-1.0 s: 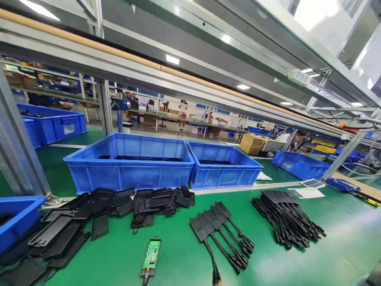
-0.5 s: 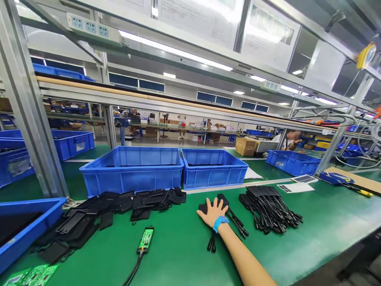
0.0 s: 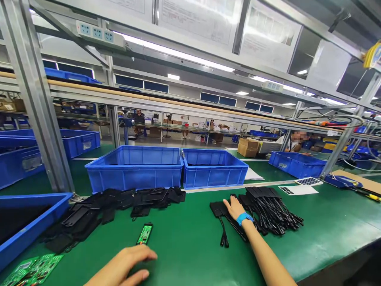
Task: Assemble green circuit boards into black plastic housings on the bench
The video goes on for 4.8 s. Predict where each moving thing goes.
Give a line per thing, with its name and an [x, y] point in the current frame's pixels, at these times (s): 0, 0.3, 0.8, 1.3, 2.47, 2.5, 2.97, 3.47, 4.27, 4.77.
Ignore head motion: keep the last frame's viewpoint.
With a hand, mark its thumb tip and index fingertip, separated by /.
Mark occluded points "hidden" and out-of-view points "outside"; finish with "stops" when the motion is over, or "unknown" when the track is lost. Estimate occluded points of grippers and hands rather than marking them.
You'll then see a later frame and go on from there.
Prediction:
bunch of black cased units with cables: [230, 207] [227, 208] [220, 206] stops
green circuit board in black housing: [145, 234] [149, 231] [155, 226] [138, 224] [152, 236] [152, 236] [155, 238] [184, 219] hidden hidden
black plastic lid: hidden hidden hidden hidden [154, 232] [154, 232] [156, 235] [184, 218] hidden hidden
left hand: [144, 273]/[152, 258] [146, 257]/[152, 226] [154, 234]/[153, 234] [146, 225]/[142, 225] [161, 247]/[163, 236] [161, 247]/[163, 236] [162, 245]/[165, 232] outside/[50, 265] [122, 220]/[115, 215] unknown
right hand: [224, 201]/[231, 196] [214, 213]/[225, 201] [174, 221]/[173, 215] [153, 198]/[151, 201] [158, 228]/[163, 221] [157, 229]/[162, 222] [158, 226]/[159, 225] [179, 224]/[179, 213] unknown

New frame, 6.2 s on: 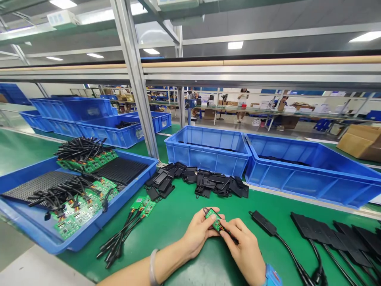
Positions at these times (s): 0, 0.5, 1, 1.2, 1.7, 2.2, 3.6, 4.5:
black plastic housing: [212, 219] [212, 220] [211, 219] [212, 219] [213, 217] [215, 215] [224, 229] [223, 229]
black plastic lid: hidden hidden hidden hidden hidden [239, 185] [225, 226] [224, 227]
left hand: [217, 215]/[217, 210] [215, 212]/[213, 210] [214, 212]/[213, 209] [215, 214]/[213, 210] [215, 211]/[213, 208] [223, 230]/[220, 214] [232, 241]/[233, 224] [232, 240]/[233, 228]
right hand: [223, 231]/[217, 222] [219, 230]/[225, 245] [218, 231]/[224, 242] [218, 232]/[225, 243] [217, 227]/[222, 239] [240, 192]/[237, 193] [232, 216]/[226, 219] [231, 216]/[226, 223]

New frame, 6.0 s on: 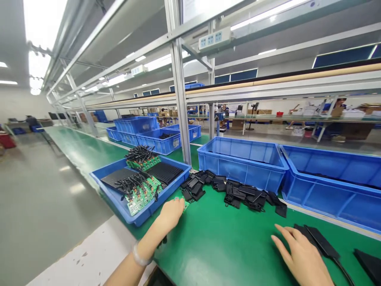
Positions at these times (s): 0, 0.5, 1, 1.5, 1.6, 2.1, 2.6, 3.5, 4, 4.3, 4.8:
green circuit board with cable: [185, 205] [184, 203] [255, 231] [252, 226] [247, 227] [249, 225] [251, 224] [245, 228] [244, 227] stops
black plastic housing: hidden hidden [200, 190] [236, 217] [235, 230] [235, 231] [247, 227] [243, 228] [243, 226] stops
left hand: [179, 213]/[185, 207] [182, 209]/[184, 204] [198, 187]/[198, 182] [231, 215]/[237, 204] [237, 227]/[242, 213] [230, 224]/[241, 217] [248, 232]/[250, 219] [246, 220]/[246, 219] [246, 218]/[244, 217] [246, 218]/[243, 218] [248, 218]/[246, 216]
right hand: [274, 235]/[275, 226] [247, 246]/[241, 241] [254, 231]/[250, 239] [257, 235]/[256, 226] [254, 236]/[255, 228] [257, 235]/[255, 229] [260, 235]/[256, 228] [252, 238]/[253, 237] [251, 238]/[256, 253] [251, 237]/[255, 252] [251, 234]/[256, 250]

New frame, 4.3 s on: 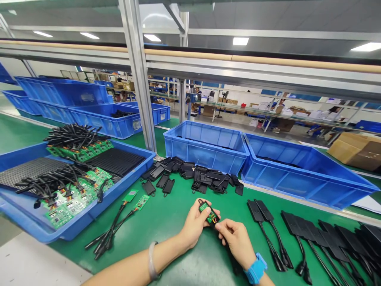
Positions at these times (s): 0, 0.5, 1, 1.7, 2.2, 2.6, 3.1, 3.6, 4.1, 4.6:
bunch of black cased units with cables: [308, 230] [308, 230] [308, 230] [308, 230] [308, 230] [308, 230] [308, 230] [308, 230] [352, 239] hidden
green circuit board in black housing: [264, 211] [264, 211] [264, 211] [264, 211] [264, 211] [264, 211] [264, 211] [261, 208] [314, 223] hidden
green circuit board with cable: [209, 214] [211, 212] [203, 203] [217, 219] hidden hidden hidden hidden hidden hidden
black plastic housing: [208, 214] [210, 212] [202, 204] [217, 220] [218, 222] [219, 220] [247, 209] [245, 206] [289, 219] [283, 221]
black plastic lid: hidden hidden [217, 185] [234, 206] [221, 219] [220, 218] [249, 208] [247, 206] [293, 219] [286, 222]
left hand: [213, 207]/[209, 206] [214, 207]/[212, 205] [212, 210]/[208, 201] [225, 242]/[221, 223] [228, 241]/[227, 225] [228, 233]/[225, 220] [222, 234]/[223, 209] [221, 229]/[222, 213] [221, 232]/[223, 224] [217, 232]/[223, 228]
right hand: [215, 223]/[218, 235] [215, 220]/[219, 233] [221, 190]/[217, 188] [246, 206]/[244, 204] [227, 213]/[226, 211] [223, 211]/[218, 213] [242, 216]/[255, 199] [244, 212]/[256, 199] [308, 224]/[324, 218] [291, 219]/[300, 211]

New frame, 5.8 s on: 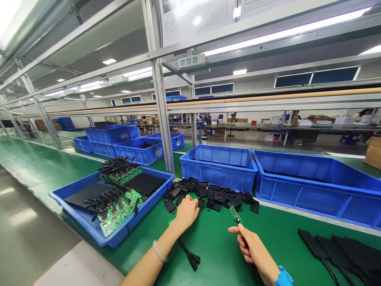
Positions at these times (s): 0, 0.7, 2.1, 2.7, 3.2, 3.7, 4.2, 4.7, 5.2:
green circuit board with cable: [235, 215] [228, 227] [223, 231] [215, 221] [223, 222] hidden hidden hidden hidden
black plastic housing: [197, 203] [223, 225] [221, 226] [214, 219] [222, 221] [229, 233] [231, 231] [258, 230] [258, 230]
black plastic lid: hidden hidden hidden [236, 201] [239, 207] [230, 231] [232, 228] [258, 229] [258, 229]
green circuit board with cable: [174, 223] [174, 223] [174, 223] [174, 223] [174, 223] [174, 223] [174, 223] [174, 223] [212, 249]
black plastic housing: hidden hidden hidden hidden hidden hidden hidden [180, 200] [193, 201]
left hand: [197, 209]/[198, 208] [227, 231]/[227, 218] [223, 220]/[222, 220] [219, 215]/[219, 214] [230, 231]/[228, 222] [238, 249]/[239, 234] [239, 251]/[238, 225] [181, 200]/[175, 197] [190, 206]/[191, 208]
right hand: [238, 224]/[230, 230] [238, 233]/[233, 228] [228, 237]/[228, 252] [235, 205]/[236, 198] [242, 200]/[243, 202] [235, 221]/[237, 224] [230, 227]/[233, 217] [222, 249]/[214, 233] [219, 261]/[223, 256]

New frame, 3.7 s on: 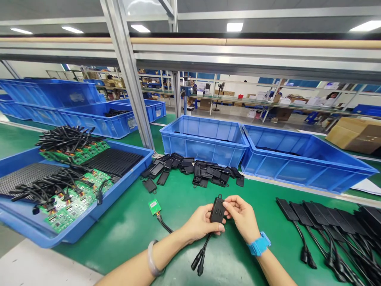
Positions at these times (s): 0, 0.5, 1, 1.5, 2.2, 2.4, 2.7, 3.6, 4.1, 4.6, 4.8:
black plastic housing: [217, 212] [219, 210] [246, 207] [246, 207] [246, 207] [246, 207] [246, 207] [246, 207] [246, 207] [246, 207] hidden
black plastic lid: [218, 210] [220, 206] [247, 206] [247, 206] [247, 206] [247, 206] [247, 206] [247, 206] [247, 206] [247, 206] hidden
green circuit board with cable: [154, 207] [154, 207] [154, 207] [197, 226] [210, 205] [209, 204] [210, 203] [205, 205] [204, 203] [198, 197] [202, 198]
black plastic housing: hidden hidden [161, 180] [177, 181] [208, 200] [208, 201] [208, 201] [206, 204] [205, 203] [199, 197] [202, 199]
left hand: [228, 229]/[227, 211] [227, 230]/[225, 203] [162, 180]/[154, 178] [173, 187]/[175, 188] [209, 211]/[209, 190] [211, 208]/[209, 196] [211, 204]/[212, 193] [209, 198]/[208, 195] [208, 198]/[206, 195] [204, 192]/[203, 191] [211, 200]/[208, 194]
right hand: [224, 201]/[225, 202] [218, 206]/[220, 194] [209, 229]/[200, 214] [206, 239]/[210, 233] [219, 212]/[216, 208] [221, 213]/[216, 205] [221, 212]/[217, 203] [212, 215]/[217, 226] [211, 212]/[212, 221] [213, 191]/[213, 198] [216, 176]/[214, 177]

